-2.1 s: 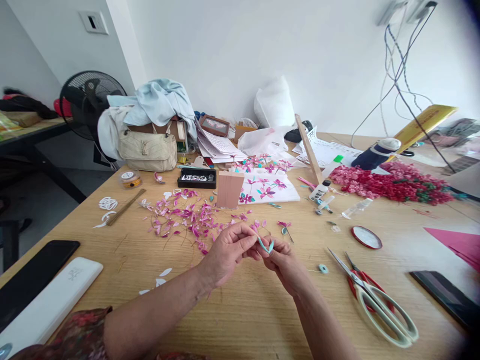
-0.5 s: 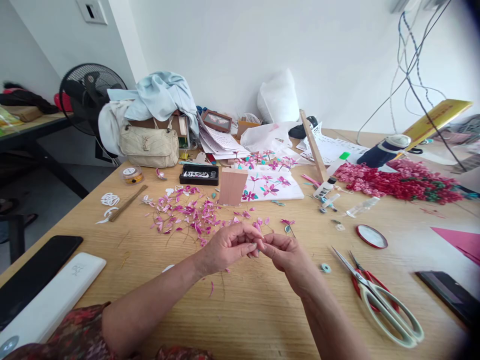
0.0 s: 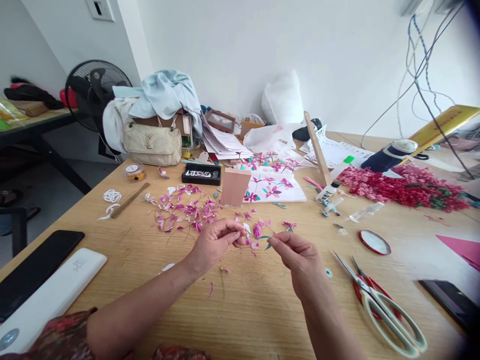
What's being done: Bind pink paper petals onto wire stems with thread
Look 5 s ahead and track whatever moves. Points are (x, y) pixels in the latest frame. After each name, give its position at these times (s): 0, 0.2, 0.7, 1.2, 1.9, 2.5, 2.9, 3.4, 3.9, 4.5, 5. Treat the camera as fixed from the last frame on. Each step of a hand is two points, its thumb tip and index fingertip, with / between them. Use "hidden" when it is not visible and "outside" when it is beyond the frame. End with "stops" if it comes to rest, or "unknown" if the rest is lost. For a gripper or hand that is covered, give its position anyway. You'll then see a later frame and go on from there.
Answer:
teal thread-wrapped leaf on wire stem: (266, 241) (266, 241) (263, 238) (258, 235) (257, 239) (257, 247) (251, 230) (246, 222) (255, 235) (258, 236) (263, 251)
left hand: (242, 233)/(244, 232) (234, 226)/(245, 222) (257, 238)/(263, 239) (251, 233)/(254, 236) (252, 236)/(255, 239) (249, 240)/(251, 245) (243, 229)/(244, 233) (238, 223)/(238, 227) (248, 235)/(244, 238) (253, 233)/(249, 238) (257, 247)/(253, 249)
right hand: (268, 237)/(270, 247) (267, 237)/(269, 248) (266, 235)/(267, 245) (260, 237)/(260, 238) (259, 236)/(259, 247) (260, 235)/(262, 245) (261, 233)/(259, 240) (242, 253)/(235, 256) (259, 232)/(258, 238) (257, 238)/(249, 217) (253, 232)/(253, 239)

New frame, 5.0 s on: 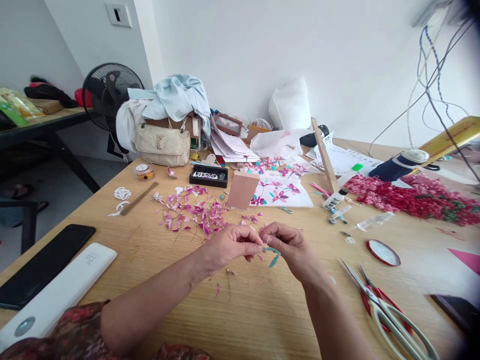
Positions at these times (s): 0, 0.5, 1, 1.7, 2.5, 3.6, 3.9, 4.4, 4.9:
teal thread-wrapped leaf on wire stem: (274, 254) (268, 239) (260, 227) (267, 227) (263, 224) (281, 238) (273, 235) (274, 234) (277, 242)
left hand: (268, 250)/(264, 252) (261, 240)/(258, 243) (253, 225)/(251, 231) (256, 231)/(257, 236) (256, 226)/(253, 233) (266, 235)/(262, 241) (262, 234)/(264, 242) (259, 234)/(261, 239) (262, 239)/(263, 241)
right hand: (263, 235)/(263, 242) (260, 234)/(263, 240) (247, 246)/(250, 258) (270, 233)/(269, 237) (275, 245)/(267, 242) (270, 232)/(270, 243) (271, 251)/(266, 261) (272, 266)/(267, 276) (274, 243)/(273, 253)

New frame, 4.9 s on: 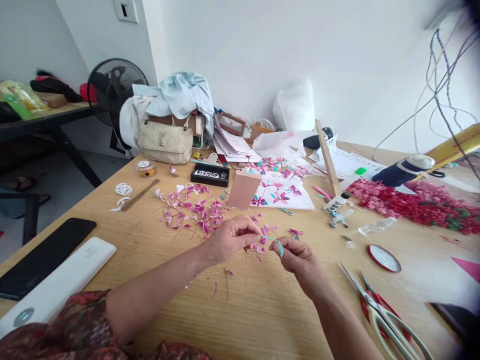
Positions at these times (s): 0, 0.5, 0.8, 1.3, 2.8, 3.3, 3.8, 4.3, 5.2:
teal thread-wrapped leaf on wire stem: (277, 243) (279, 247) (277, 258) (272, 263) (271, 249) (267, 251) (266, 259) (271, 256) (274, 245)
left hand: (262, 240)/(263, 242) (263, 239)/(262, 243) (261, 246)/(258, 249) (251, 251)/(255, 255) (266, 241)/(270, 237) (263, 246)/(266, 240) (261, 247)/(259, 257) (259, 248)/(259, 256) (262, 241)/(263, 250)
right hand: (274, 245)/(272, 254) (271, 242)/(270, 252) (282, 240)/(273, 231) (264, 245)/(266, 255) (272, 244)/(274, 258) (268, 243)/(270, 257) (265, 246)/(263, 255) (260, 239)/(260, 245) (268, 235)/(267, 244)

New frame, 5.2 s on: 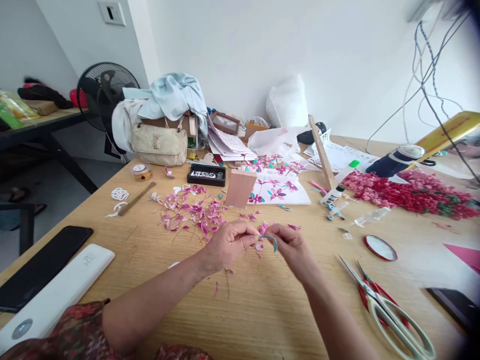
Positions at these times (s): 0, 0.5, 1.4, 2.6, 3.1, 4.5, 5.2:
teal thread-wrapped leaf on wire stem: (271, 240) (276, 255) (264, 228) (267, 230) (270, 231) hidden (282, 260)
left hand: (259, 237)/(260, 246) (265, 249)/(266, 258) (254, 226)/(256, 234) (258, 229)/(259, 237) (257, 229)/(259, 238) (270, 248)/(272, 258) (270, 253)/(270, 262)
right hand: (266, 231)/(265, 240) (274, 224)/(273, 233) (265, 266)/(259, 275) (269, 268)/(265, 279) (266, 258)/(264, 270) (280, 256)/(276, 268) (279, 234)/(277, 243)

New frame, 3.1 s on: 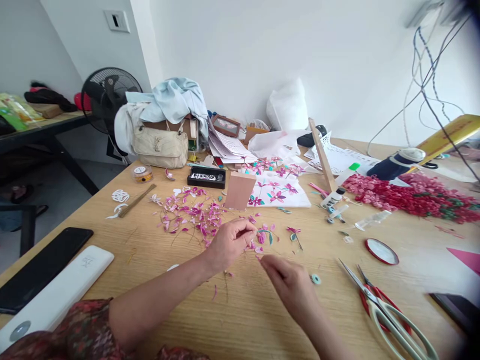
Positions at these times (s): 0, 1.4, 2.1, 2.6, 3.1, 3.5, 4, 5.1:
teal thread-wrapped leaf on wire stem: (268, 234) hidden (280, 263) (281, 268) (277, 260) (271, 238) (273, 235) (267, 237)
left hand: (255, 232)/(257, 241) (268, 251)/(270, 262) (268, 256)/(268, 265) (271, 260)/(270, 269) (268, 254)/(269, 264) (258, 234)/(259, 243) (266, 235)/(267, 240) (266, 240)/(269, 247)
right hand: (264, 261)/(262, 273) (277, 260)/(273, 271) (277, 237)/(275, 246) (276, 238)/(273, 247) (276, 245)/(271, 254) (257, 252)/(254, 261) (283, 239)/(279, 237) (268, 234)/(273, 242)

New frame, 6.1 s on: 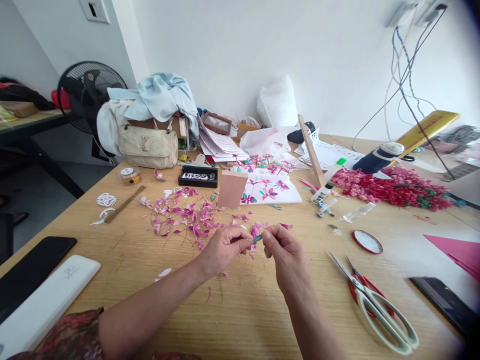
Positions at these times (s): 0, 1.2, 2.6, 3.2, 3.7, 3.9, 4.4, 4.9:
teal thread-wrapped leaf on wire stem: (257, 239) (258, 242) (262, 235) (261, 227) (258, 224) (260, 228) (261, 230) (265, 229)
left hand: (255, 242)/(252, 251) (260, 243)/(262, 249) (260, 241)/(260, 249) (259, 235)/(259, 243) (255, 233)/(255, 238) (255, 234)/(257, 240) (260, 237)/(258, 244) (252, 223)/(254, 229)
right hand: (264, 231)/(266, 244) (260, 235)/(262, 244) (264, 232)/(263, 232) (260, 241)/(254, 241) (261, 244)/(258, 251) (267, 245)/(262, 248) (259, 234)/(258, 234) (259, 230)/(265, 241)

